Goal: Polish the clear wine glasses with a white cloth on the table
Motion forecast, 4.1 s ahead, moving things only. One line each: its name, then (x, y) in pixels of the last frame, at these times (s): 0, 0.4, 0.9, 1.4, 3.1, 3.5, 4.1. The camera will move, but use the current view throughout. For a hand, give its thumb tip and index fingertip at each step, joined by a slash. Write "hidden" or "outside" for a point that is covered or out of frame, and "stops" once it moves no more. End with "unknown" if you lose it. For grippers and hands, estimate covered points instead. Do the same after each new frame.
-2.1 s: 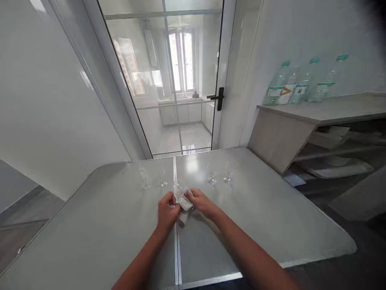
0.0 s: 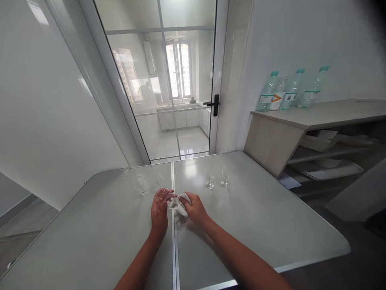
white cloth: (180, 209) (192, 217) (225, 199) (252, 184) hidden (203, 209) (196, 187)
clear wine glass: (165, 198) (165, 200) (180, 201) (262, 166) (242, 175) stops
clear wine glass: (160, 182) (160, 182) (160, 182) (160, 182) (157, 187) (163, 189) (178, 185)
left hand: (165, 201)/(170, 195) (168, 201)/(159, 191) (182, 217)/(170, 190) (162, 195)/(159, 195) (162, 191)/(162, 188) (164, 194)/(167, 195) (178, 192)/(177, 188)
right hand: (179, 200)/(182, 207) (181, 201)/(186, 210) (184, 204)/(184, 206) (248, 170)/(251, 175) unknown

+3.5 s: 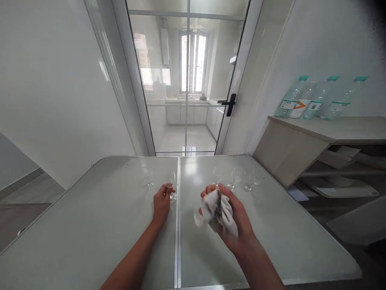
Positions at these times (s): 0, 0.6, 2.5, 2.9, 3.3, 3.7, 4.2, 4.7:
white cloth: (216, 211) (204, 186) (199, 190) (197, 192) (196, 194) (201, 192) (199, 192) (199, 187)
clear wine glass: (171, 184) (186, 182) (195, 182) (194, 184) (194, 190) (196, 190) (196, 190) (192, 186)
left hand: (170, 189)/(173, 190) (184, 189)/(183, 185) (187, 197)/(188, 191) (185, 198)/(186, 192) (183, 199)/(186, 194) (185, 201)/(186, 196) (185, 201)/(188, 195) (184, 196)/(183, 194)
right hand: (224, 219)/(215, 219) (210, 178)/(207, 180) (206, 183)/(203, 180) unknown

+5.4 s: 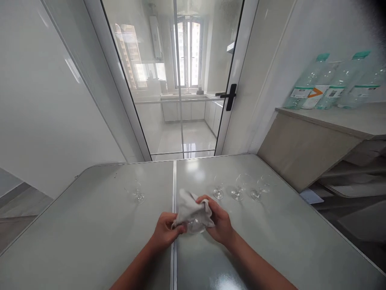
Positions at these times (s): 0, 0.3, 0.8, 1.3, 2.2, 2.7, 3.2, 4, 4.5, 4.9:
white cloth: (192, 209) (192, 196) (199, 227) (192, 229) (183, 231) (183, 228) (212, 193) (186, 217) (198, 201) (196, 213)
clear wine glass: (192, 223) (181, 199) (190, 222) (184, 204) (178, 207) (179, 210) (176, 209) (176, 207) (174, 206) (186, 221)
left hand: (187, 226)/(183, 232) (178, 209)/(180, 212) (185, 224)/(187, 227) (185, 218)/(184, 225) (177, 212)/(176, 197) (179, 219)/(179, 200) (175, 216)/(174, 198) (174, 215)/(174, 196) (173, 215)/(170, 197) (186, 227)/(185, 208)
right hand: (207, 201)/(195, 204) (192, 214)/(190, 194) (194, 215)/(187, 213) unknown

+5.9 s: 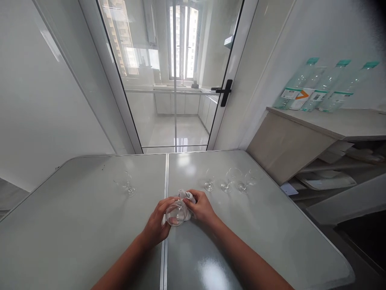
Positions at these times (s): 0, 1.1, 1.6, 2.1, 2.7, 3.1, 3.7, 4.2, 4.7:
white cloth: (187, 201) (209, 223) (236, 216) (240, 214) (247, 216) (227, 227) (187, 238) (170, 216) (178, 221)
clear wine glass: (177, 213) (197, 206) (221, 198) (225, 195) stops
clear wine glass: (126, 184) (126, 184) (126, 184) (126, 184) (126, 183) (124, 183) (151, 188) (157, 192) (156, 189)
left hand: (174, 218)/(173, 202) (144, 193)/(143, 191) (112, 188)/(104, 190) (137, 184)/(111, 184) (135, 185)/(123, 183) (132, 185)/(127, 183) (151, 192)/(151, 186) (157, 196)/(158, 190) (155, 194)/(155, 188)
right hand: (181, 201)/(182, 202) (195, 210)/(196, 211) (217, 205)/(221, 206) (223, 202)/(224, 202) (231, 205)/(228, 200) (230, 238)/(229, 235) (192, 235)/(178, 236) (170, 202)/(167, 207) (178, 207)/(173, 208)

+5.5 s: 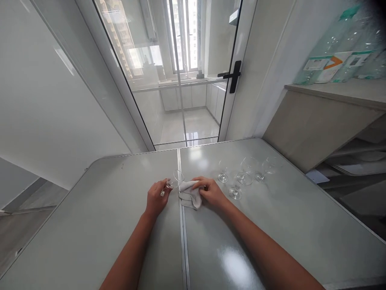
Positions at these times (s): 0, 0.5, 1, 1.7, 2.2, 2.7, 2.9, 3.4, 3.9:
white cloth: (190, 195) (197, 177) (190, 185) (194, 192) (197, 191) (193, 190) (195, 190) (196, 192) (194, 188)
clear wine glass: (175, 181) (186, 185) (187, 187) (191, 194) (196, 194) (190, 191) (192, 192) (195, 195) (191, 190)
left hand: (169, 187)/(170, 181) (175, 192)/(178, 185) (177, 195)/(182, 187) (186, 201)/(185, 200) (192, 202)/(185, 212) (184, 197)/(184, 197) (183, 198)/(185, 194) (186, 205)/(175, 211) (183, 196)/(185, 192)
right hand: (201, 191)/(191, 189) (200, 182)/(199, 180) (191, 189)/(187, 175) (200, 185)/(188, 179) (199, 180)/(193, 176) (201, 177)/(192, 175) (201, 174)/(194, 178) (190, 196)/(191, 185) (203, 174)/(196, 178)

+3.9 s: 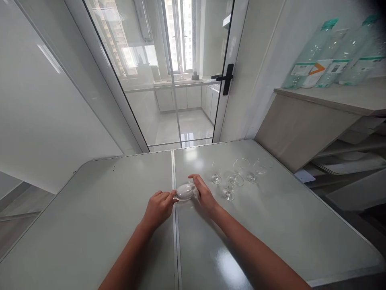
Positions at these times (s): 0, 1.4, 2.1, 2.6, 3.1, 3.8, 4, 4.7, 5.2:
white cloth: (187, 191) (183, 187) (178, 211) (177, 192) (177, 186) (181, 186) (180, 189) (176, 217) (177, 201)
clear wine glass: (184, 193) (179, 190) (179, 206) (180, 199) (179, 187) (179, 189) (171, 190) (169, 197) (165, 192)
left hand: (176, 199)/(178, 195) (170, 203)/(178, 205) (176, 222)/(169, 220) (172, 210)/(177, 211) (177, 204)/(171, 210) (179, 198)/(178, 207) (178, 197)/(175, 205) (169, 208)/(174, 188) (172, 201)/(172, 187)
right hand: (195, 177)/(189, 180) (193, 183)/(185, 182) (184, 218)/(178, 223) (189, 185)/(184, 195) (175, 203)/(166, 197) (190, 184)/(182, 193) (179, 194)/(176, 199) (176, 205)/(170, 203) (177, 197)/(178, 204)

